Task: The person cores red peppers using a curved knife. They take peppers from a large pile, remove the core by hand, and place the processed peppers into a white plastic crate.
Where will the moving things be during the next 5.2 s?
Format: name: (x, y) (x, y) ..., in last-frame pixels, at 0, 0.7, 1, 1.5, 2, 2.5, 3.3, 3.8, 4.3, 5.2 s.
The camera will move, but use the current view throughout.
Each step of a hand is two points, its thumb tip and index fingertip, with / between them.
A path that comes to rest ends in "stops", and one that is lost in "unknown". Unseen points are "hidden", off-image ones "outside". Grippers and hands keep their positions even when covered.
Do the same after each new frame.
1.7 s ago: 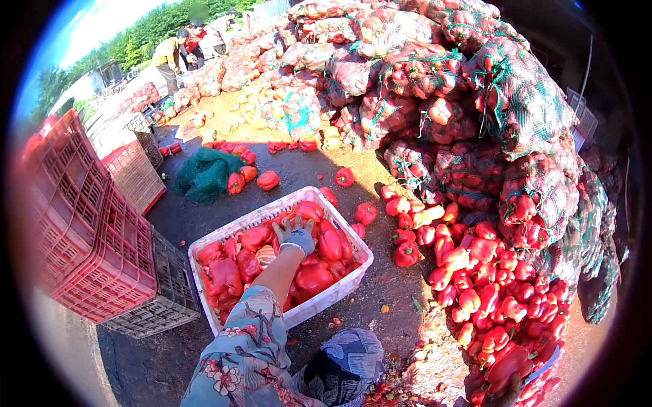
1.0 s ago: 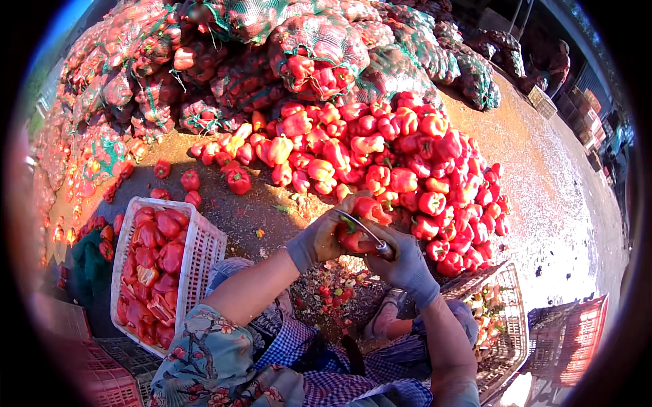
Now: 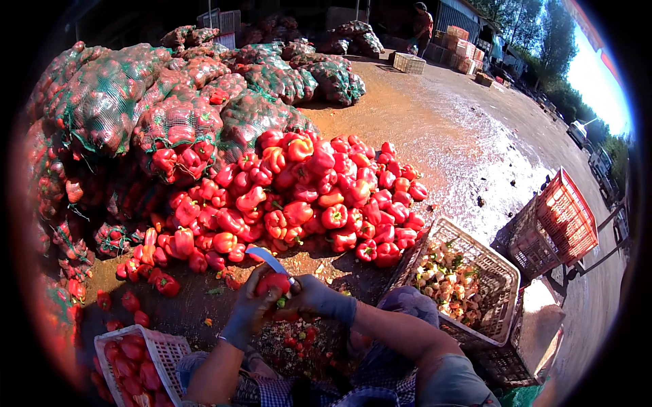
curved knife: (273, 265) (266, 264) (267, 253) (283, 245) (295, 234) (485, 197) (343, 185) (325, 193) (299, 197) hidden
red bell pepper: (273, 288) (263, 287) (260, 272) (266, 267) (266, 262) (205, 261) (97, 351) (128, 340) (138, 345) hidden
left hand: (278, 288)/(276, 268) (263, 278)/(260, 271) (249, 271)/(258, 261) (262, 271)/(257, 250) (262, 262)/(252, 244) (169, 268)/(199, 238) (109, 353)/(94, 353) (139, 334)/(123, 326) (148, 342)/(131, 331) (185, 280)/(162, 279)
right hand: (279, 309)/(284, 302) (271, 309)/(277, 299) (266, 301)/(267, 281) (269, 296)/(269, 277) (283, 283)/(281, 260) (467, 225)/(472, 215) (326, 216)/(329, 211) (309, 221)/(312, 217) (290, 235)/(286, 221) (297, 241)/(295, 235)

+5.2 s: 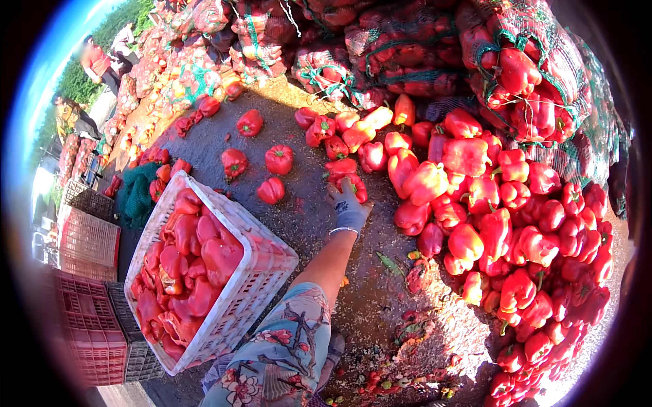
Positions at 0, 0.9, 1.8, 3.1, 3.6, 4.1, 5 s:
red bell pepper: (352, 187) outside outside outside outside outside outside
left hand: (369, 205)/(344, 177) outside outside outside outside unknown
right hand: (515, 397)/(522, 388) outside outside outside outside outside unknown

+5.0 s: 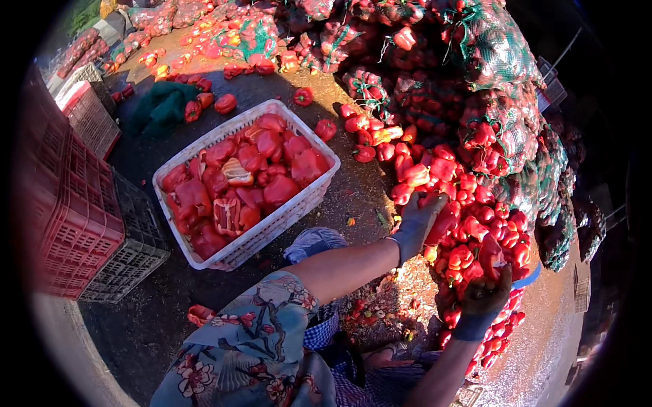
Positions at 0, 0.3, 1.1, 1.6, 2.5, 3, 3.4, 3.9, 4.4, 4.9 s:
curved knife: (526, 280) (538, 202) (493, 272) (499, 279) (476, 279) (490, 280) (483, 269) (485, 273) (483, 275) (487, 281)
red bell pepper: (464, 239) (445, 215) (473, 285) (466, 291) (446, 293) (453, 292) (446, 287) (449, 285) (445, 291) (446, 290)
left hand: (443, 194)/(433, 195) (444, 182)/(445, 186) (462, 306)/(497, 263) (481, 293)/(486, 268) (470, 287)/(457, 290) (472, 263)/(467, 278) (461, 250)/(455, 266) (469, 254)/(464, 270) (463, 261)/(454, 270) (462, 256)/(454, 269)
right hand: (509, 269)/(501, 267) (499, 214)/(491, 211) (486, 282)/(476, 277) (463, 302)/(464, 296) (432, 312)/(438, 301) (451, 303)/(456, 289) (439, 294)/(452, 274) (437, 292)/(460, 265) (436, 291)/(453, 268) (439, 304)/(445, 294)

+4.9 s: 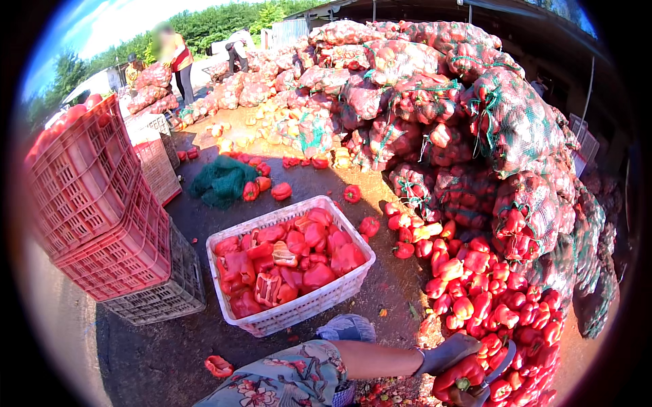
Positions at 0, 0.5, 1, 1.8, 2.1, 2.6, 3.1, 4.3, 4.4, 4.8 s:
curved knife: (501, 365) (502, 360) (494, 365) (504, 360) (502, 358) (512, 356) (503, 353) (509, 363) stops
red bell pepper: (458, 375) (462, 378) (451, 389) (461, 377) (460, 377) (471, 367) (466, 369) (480, 363) (483, 359) (487, 348)
left hand: (480, 344)/(470, 357) (485, 356)/(483, 363) (470, 383)/(473, 378) (486, 366)/(487, 362) (484, 369)/(484, 365) (492, 354)/(492, 348) (489, 355)/(489, 351) (495, 353)/(492, 339) (496, 350)/(491, 336) (487, 349)/(489, 328)
right hand: (450, 388)/(456, 379) (449, 384)/(481, 362) (454, 388)/(475, 373) (463, 379)/(474, 370) (461, 378)/(471, 372) (470, 374)/(484, 362) (468, 373)/(489, 355) (472, 374)/(500, 355) (473, 372)/(499, 354) (473, 372)/(488, 362)

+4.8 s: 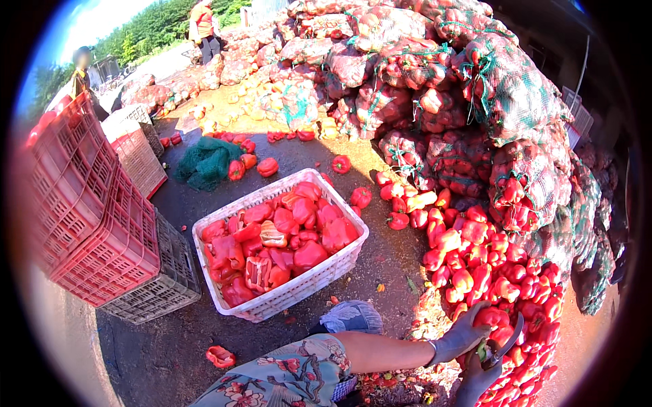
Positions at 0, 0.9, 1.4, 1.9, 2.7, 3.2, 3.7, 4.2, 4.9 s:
curved knife: (509, 341) (506, 349) (488, 360) outside (498, 360) (533, 365) (539, 352) (533, 351) (534, 348)
red bell pepper: (490, 328) (486, 345) (448, 351) (462, 340) (448, 349) (391, 264) (210, 225) (216, 229) (216, 229)
left hand: (491, 329)/(491, 306) (485, 349)/(507, 327) (479, 360)/(504, 340) (495, 334)/(500, 338) (485, 352)/(484, 363) (404, 263)/(413, 261) (212, 236)/(200, 217) (285, 278)/(285, 249) (291, 269)/(291, 251)
right hand: (477, 353)/(491, 342) (470, 367)/(481, 352) (458, 379)/(464, 368) outside (472, 371)/(480, 371) (507, 367)/(505, 366) (505, 363)/(505, 357) (504, 361)/(505, 352) (500, 356)/(499, 353)

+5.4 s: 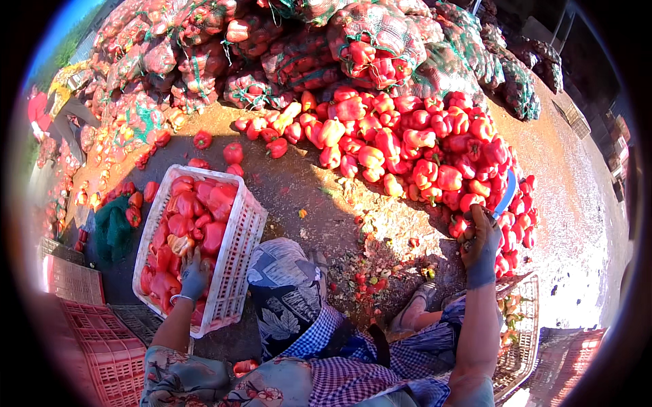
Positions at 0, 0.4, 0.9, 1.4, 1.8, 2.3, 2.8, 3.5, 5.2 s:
curved knife: (505, 196) (497, 202) (483, 188) (474, 200) (443, 201) (441, 217) (468, 203) (454, 200) (471, 192)
red bell pepper: (331, 133) (331, 133) (334, 131) (343, 139) (406, 171) (437, 192) (425, 202) (421, 230) (411, 210)
left hand: (205, 262)/(195, 247) (274, 174)/(264, 151) (337, 145)/(326, 121) (349, 144)/(339, 132) (412, 180)/(406, 149) (442, 201)/(432, 162) (429, 195)/(423, 173) (439, 233)/(437, 198) (401, 167)/(406, 179)
right hand: (477, 204)/(472, 211) (469, 222)/(467, 219) (454, 215)/(453, 210) (450, 222)/(451, 218) (428, 229)/(432, 225) (429, 239)/(434, 237) (446, 225)/(456, 206) (442, 229)/(443, 212) (443, 212)/(446, 202)

